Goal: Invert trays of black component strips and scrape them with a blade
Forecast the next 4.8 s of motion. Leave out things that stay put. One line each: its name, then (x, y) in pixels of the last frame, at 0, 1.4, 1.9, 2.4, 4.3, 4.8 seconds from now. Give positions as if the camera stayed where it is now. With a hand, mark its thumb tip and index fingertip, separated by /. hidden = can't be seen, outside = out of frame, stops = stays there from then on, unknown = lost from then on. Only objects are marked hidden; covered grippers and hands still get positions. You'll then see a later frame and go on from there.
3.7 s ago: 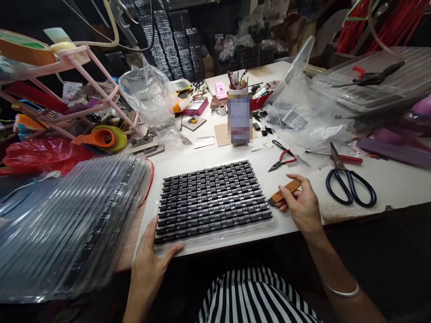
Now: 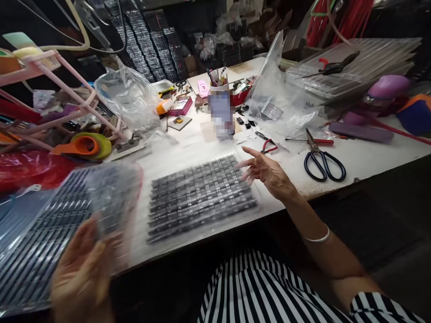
tray of black strips: (199, 197) (214, 229) (256, 217) (365, 230) hidden hidden
clear ribbed plastic tray cover: (114, 211) (214, 226) (255, 215) (372, 230) hidden hidden
tray of black strips: (51, 233) (51, 233) hidden hidden outside (15, 300)
clear ribbed plastic tray cover: hidden hidden hidden hidden (43, 248) (47, 279)
left hand: (105, 239)/(84, 224) (163, 208)/(167, 199) unknown
right hand: (254, 159)/(243, 147) (271, 221)/(265, 204) (329, 239)/(313, 228) (409, 206)/(409, 204) (173, 202)/(168, 206) (108, 197)/(118, 186)

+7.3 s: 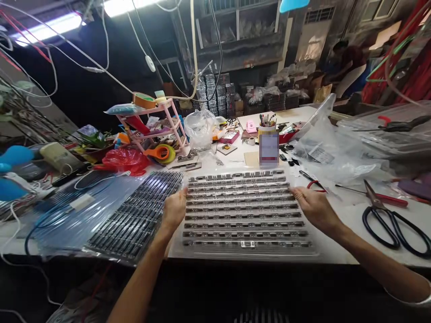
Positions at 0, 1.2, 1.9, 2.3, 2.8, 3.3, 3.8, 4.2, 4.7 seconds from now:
left hand: (186, 186)/(186, 201) (217, 198)/(210, 188) (216, 198)/(207, 188) (212, 198)/(207, 189) (212, 190)/(212, 185) (208, 208)/(205, 196) (192, 210)/(192, 202) (193, 213)/(196, 205) (192, 214)/(195, 205)
right hand: (289, 186)/(293, 200) (257, 187)/(254, 185) (276, 181)/(273, 186) (257, 219)/(251, 200) (257, 219)/(251, 201) (255, 216)/(249, 198) (284, 208)/(289, 198) (255, 232)/(249, 213) (251, 230)/(246, 209)

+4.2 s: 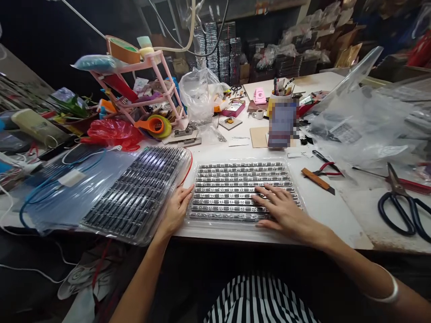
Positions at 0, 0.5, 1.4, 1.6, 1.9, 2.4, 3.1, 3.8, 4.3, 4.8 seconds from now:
tray of black strips: (241, 193) (241, 192) (245, 194) (244, 194) (246, 194) (247, 194) stops
clear ribbed plastic tray cover: (241, 191) (241, 190) (245, 192) (243, 192) (245, 192) (245, 193) (246, 190) (261, 124) (386, 148) (377, 139)
left hand: (192, 194)/(195, 185) (191, 195)/(195, 185) (193, 199)/(197, 189) (193, 198)/(195, 188) (194, 199)/(196, 189) (193, 199)/(196, 189) (193, 199)/(197, 189) (176, 198)/(180, 191) (222, 224)/(230, 218) (278, 198)/(280, 199)
right hand: (259, 215)/(253, 196) (256, 213)/(251, 192) (297, 172)/(291, 165) (299, 164)/(293, 159) (284, 159)/(284, 160) (288, 160)/(283, 157) (288, 150)/(291, 154) (341, 137)/(348, 126) (394, 218)/(375, 217) (387, 213)/(361, 193)

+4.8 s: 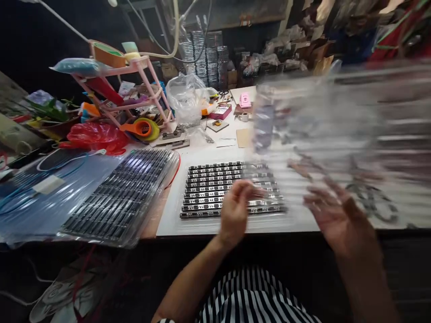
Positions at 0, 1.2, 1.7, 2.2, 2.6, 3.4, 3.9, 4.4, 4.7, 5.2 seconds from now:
tray of black strips: (229, 189) (232, 190) (231, 190) (232, 190) (233, 195) (239, 206) (229, 195) (234, 195) (234, 196) (227, 192)
clear ribbed plastic tray cover: (330, 135) (232, 188) (231, 189) (232, 189) (233, 194) (240, 204) hidden hidden hidden hidden
left hand: (253, 188)/(256, 190) (180, 192)/(182, 185) (182, 189)/(183, 184) (206, 186)/(203, 174) (181, 206)/(187, 192) (169, 201)/(174, 193) (185, 173)/(182, 186) (195, 188)/(189, 178) (186, 193)/(186, 183) (183, 195)/(183, 185)
right hand: (340, 195)/(322, 181) (280, 180)/(275, 174) (280, 178)/(272, 174) (249, 182)/(246, 170) (282, 192)/(270, 181) (304, 196)/(296, 184) (268, 170)/(278, 183) (274, 188)/(268, 177) (276, 194)/(268, 181) (275, 192)/(269, 180)

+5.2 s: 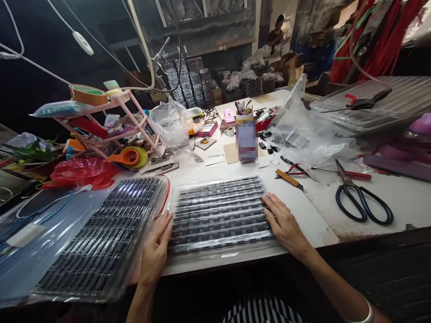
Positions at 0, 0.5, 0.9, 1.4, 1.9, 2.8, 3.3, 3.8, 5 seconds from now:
clear ribbed plastic tray cover: (220, 214) (91, 230) (106, 229) stops
left hand: (173, 227)/(173, 214) (60, 274)/(41, 268) (120, 239)/(122, 228) (185, 204)/(178, 192) (188, 204)/(180, 192) (162, 241)/(162, 228) (179, 245)/(169, 226) (179, 246)/(172, 226) (191, 252)/(172, 225)
right hand: (267, 210)/(261, 196) (276, 199)/(270, 187) (273, 205)/(268, 195) (274, 203)/(267, 194) (273, 196)/(262, 187) (273, 200)/(272, 192) (272, 203)/(270, 195) (272, 204)/(270, 197) (268, 235)/(269, 202)

